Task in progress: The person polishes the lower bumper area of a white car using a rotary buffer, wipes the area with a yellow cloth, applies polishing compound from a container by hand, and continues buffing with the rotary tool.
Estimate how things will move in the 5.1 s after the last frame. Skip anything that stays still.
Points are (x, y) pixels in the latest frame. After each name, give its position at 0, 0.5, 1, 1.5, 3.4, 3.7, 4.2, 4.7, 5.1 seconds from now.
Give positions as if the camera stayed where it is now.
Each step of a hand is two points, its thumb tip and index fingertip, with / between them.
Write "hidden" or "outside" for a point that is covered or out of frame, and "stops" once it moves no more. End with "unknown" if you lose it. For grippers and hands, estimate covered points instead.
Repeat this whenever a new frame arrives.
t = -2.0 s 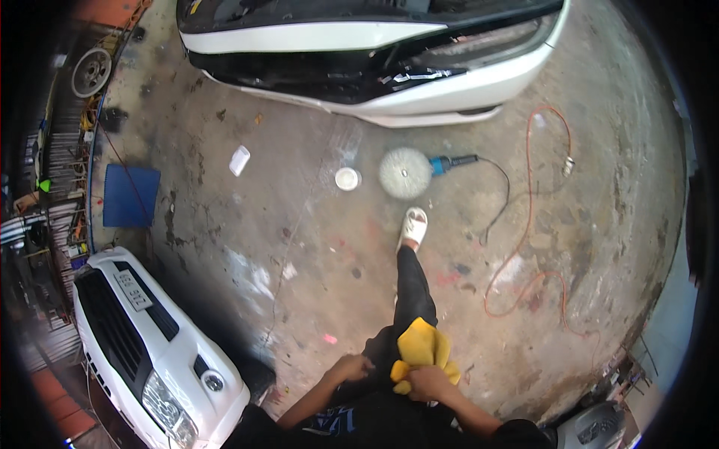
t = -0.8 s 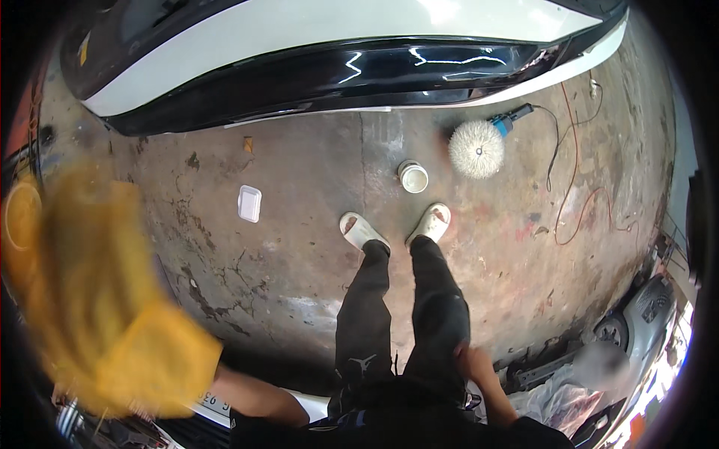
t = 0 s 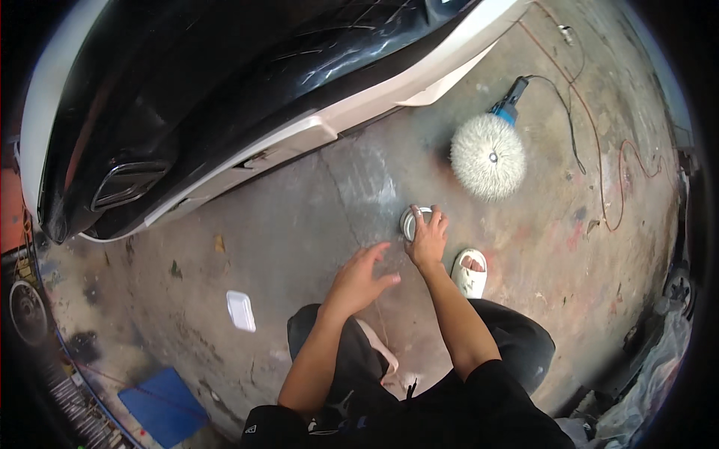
white polish tub with orange label: (416, 223) (371, 203) (344, 221) (366, 231) (350, 230) (329, 241) (335, 234) (325, 240) (330, 235)
left hand: (398, 272)/(384, 237) (392, 237)/(358, 170) (358, 252)/(330, 200) (365, 257)/(355, 207) (355, 258)/(337, 209) (342, 262)/(323, 214) (348, 257)/(327, 211) (339, 260)/(320, 213) (337, 261)/(319, 217)
right hand: (413, 238)/(418, 200) (375, 219)/(386, 170) (348, 255)/(340, 243) (361, 260)/(353, 248) (366, 118)/(403, 71) (347, 137)/(384, 100) (367, 143)/(390, 116) (375, 145)/(393, 118) (389, 144)/(406, 113)

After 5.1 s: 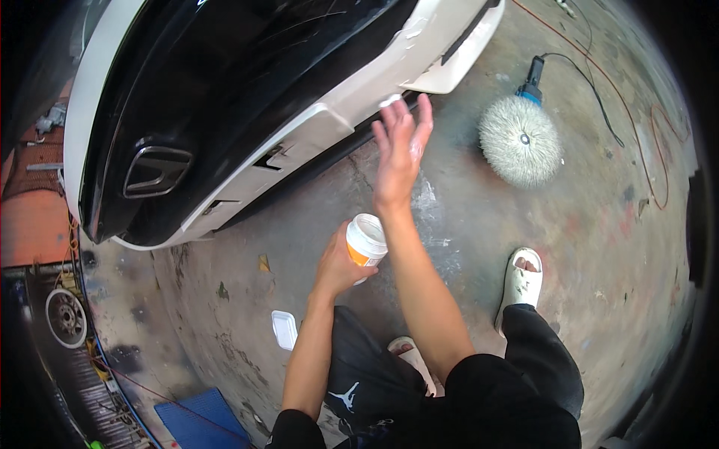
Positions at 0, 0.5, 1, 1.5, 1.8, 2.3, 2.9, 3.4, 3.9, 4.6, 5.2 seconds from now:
white polish tub with orange label: (365, 241) (352, 253) (332, 269) (304, 265) (304, 265) (304, 275) (317, 269) (324, 281) (301, 295) (347, 256) (275, 236)
left hand: (374, 269)/(354, 224) (374, 271)/(351, 223) (360, 279)/(335, 234) (345, 279)/(313, 239) (343, 279)/(309, 237) (336, 288)/(309, 244) (344, 286)/(323, 239) (346, 299)/(325, 253) (332, 309)/(310, 265) (372, 277)/(353, 238) (313, 223)/(288, 234)
right hand: (393, 119)/(413, 96) (322, 159)/(362, 106) (272, 207)/(298, 146) (300, 256)/(312, 210) (318, 281)/(306, 220) (344, 289)/(336, 267) (354, 296)/(342, 266) (278, 234)/(251, 218) (284, 248)/(269, 206) (220, 255)/(221, 219) (242, 252)/(239, 227)

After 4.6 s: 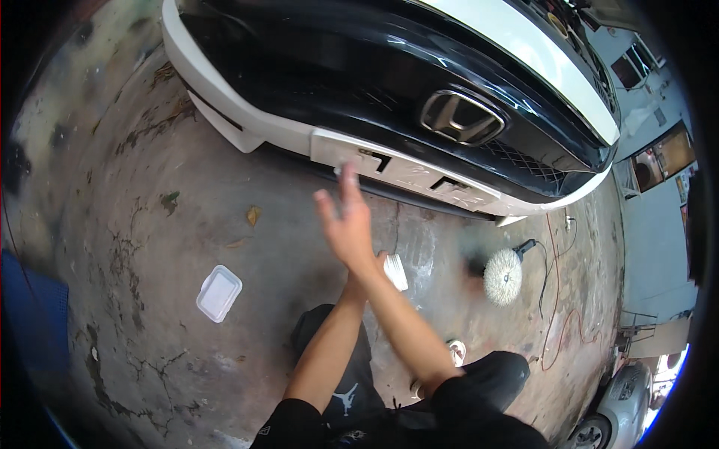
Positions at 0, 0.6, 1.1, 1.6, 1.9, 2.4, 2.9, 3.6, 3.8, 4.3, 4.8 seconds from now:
white polish tub with orange label: (393, 273) (342, 211) (357, 233) (364, 243) stops
blue rotary buffer with wool pad: (510, 267) (510, 267) (510, 265) (498, 269) (490, 274) (482, 293) (461, 318) (455, 307) (462, 284) (498, 259) (490, 265)
left hand: (376, 299)/(379, 261) (355, 225)/(326, 215) (352, 239)/(314, 240) (441, 270)/(423, 268) (481, 278)/(463, 276) (456, 304)/(459, 295) (428, 318)/(434, 301) (443, 319)/(449, 295) (453, 307)/(452, 281) (494, 264)/(496, 248) (479, 267)/(481, 251)
right hand: (332, 189)/(357, 163) (364, 209)/(372, 187) (502, 276)/(510, 262) (507, 262)/(505, 260) (507, 276)/(500, 260) (496, 302)/(476, 285) (453, 278)/(430, 270) (506, 315)/(492, 287) (502, 308)/(505, 272) (525, 298)/(529, 262) (528, 296)/(528, 263)

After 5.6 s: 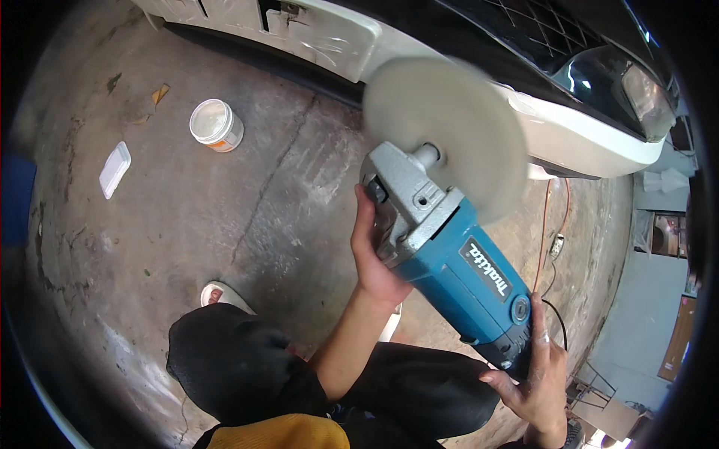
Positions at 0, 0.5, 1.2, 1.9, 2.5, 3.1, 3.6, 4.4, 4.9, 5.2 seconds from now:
blue rotary buffer with wool pad: (444, 230) (438, 230) (433, 230) (439, 234) (451, 243) (426, 237) (439, 246) (513, 270) (432, 225) (479, 236)
left hand: (351, 193)/(405, 166) (345, 185)/(411, 171) (351, 191)/(409, 175) (347, 190)/(405, 167) (379, 203)/(423, 190) (376, 212)/(401, 183) (401, 221)/(416, 198) (504, 251)/(506, 230) (375, 215)/(390, 182) (444, 232)/(455, 211)
right hand: (476, 382)/(538, 297) (475, 387)/(544, 304) (482, 363)/(530, 288) (472, 391)/(535, 312) (484, 352)/(529, 285) (478, 340)/(497, 267) (486, 357)/(513, 287) (515, 374)/(568, 315) (475, 297)/(498, 245) (505, 290)/(530, 255)

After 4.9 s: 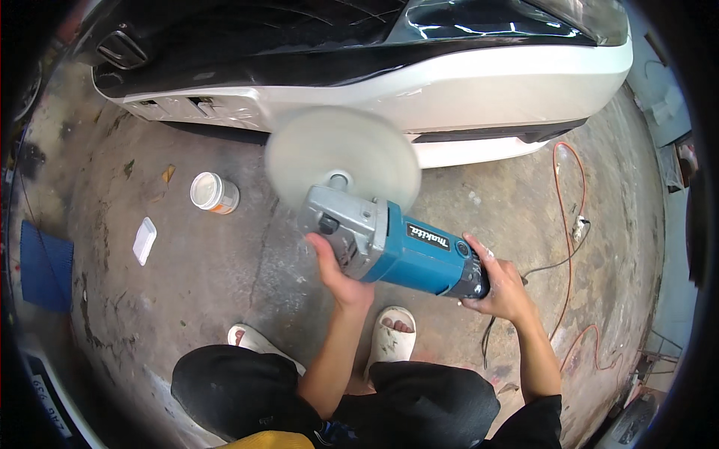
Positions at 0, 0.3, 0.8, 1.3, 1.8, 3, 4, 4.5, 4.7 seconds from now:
blue rotary buffer with wool pad: (382, 236) (450, 234) (437, 237) (404, 237) (387, 237) (385, 253) (308, 230) (333, 240) (327, 232)
left hand: (308, 239)/(335, 207) (390, 239)/(415, 216) (388, 241)/(409, 218) (348, 240)/(372, 216) (319, 237)/(351, 212) (292, 240)/(338, 209) (257, 219)/(263, 194) (258, 228)/(287, 197) (248, 224)/(284, 195)
right hand: (466, 299)/(470, 237) (509, 283)/(522, 237) (508, 282)/(513, 237) (486, 280)/(489, 233) (473, 292)/(477, 239) (463, 359)/(495, 282) (390, 311)/(399, 245) (416, 347)/(445, 263) (411, 345)/(442, 260)

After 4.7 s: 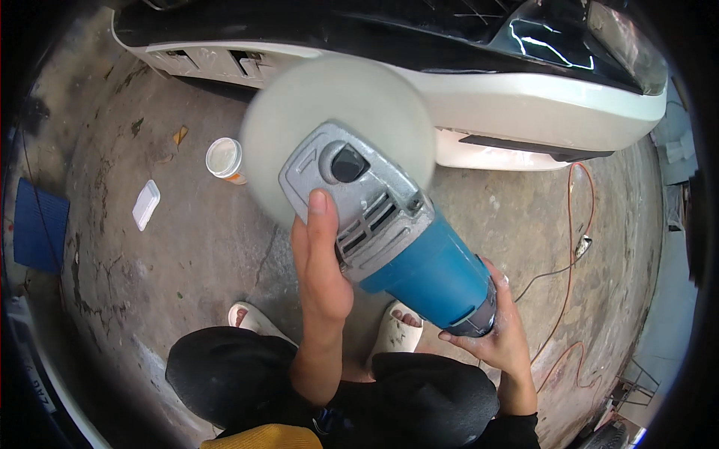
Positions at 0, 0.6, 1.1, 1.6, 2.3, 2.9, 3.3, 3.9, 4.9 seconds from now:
blue rotary buffer with wool pad: (382, 220) (506, 267) (425, 242) (476, 237) (427, 226) (378, 213) (393, 224) (447, 256) (438, 247)
left hand: (304, 202)/(341, 173) (468, 245)/(489, 221) (343, 220)/(375, 193) (432, 228)/(442, 207) (378, 218)/(380, 192) (304, 188)/(317, 154) (304, 206)/(336, 175) (356, 231)/(403, 218) (355, 229)/(391, 210)
right hand: (441, 343)/(481, 262) (550, 396)/(579, 327) (488, 351)/(519, 269) (514, 292)/(534, 252) (483, 281)/(495, 240) (437, 279)/(460, 229) (456, 306)/(479, 251) (499, 353)/(536, 283) (489, 357)/(526, 278)

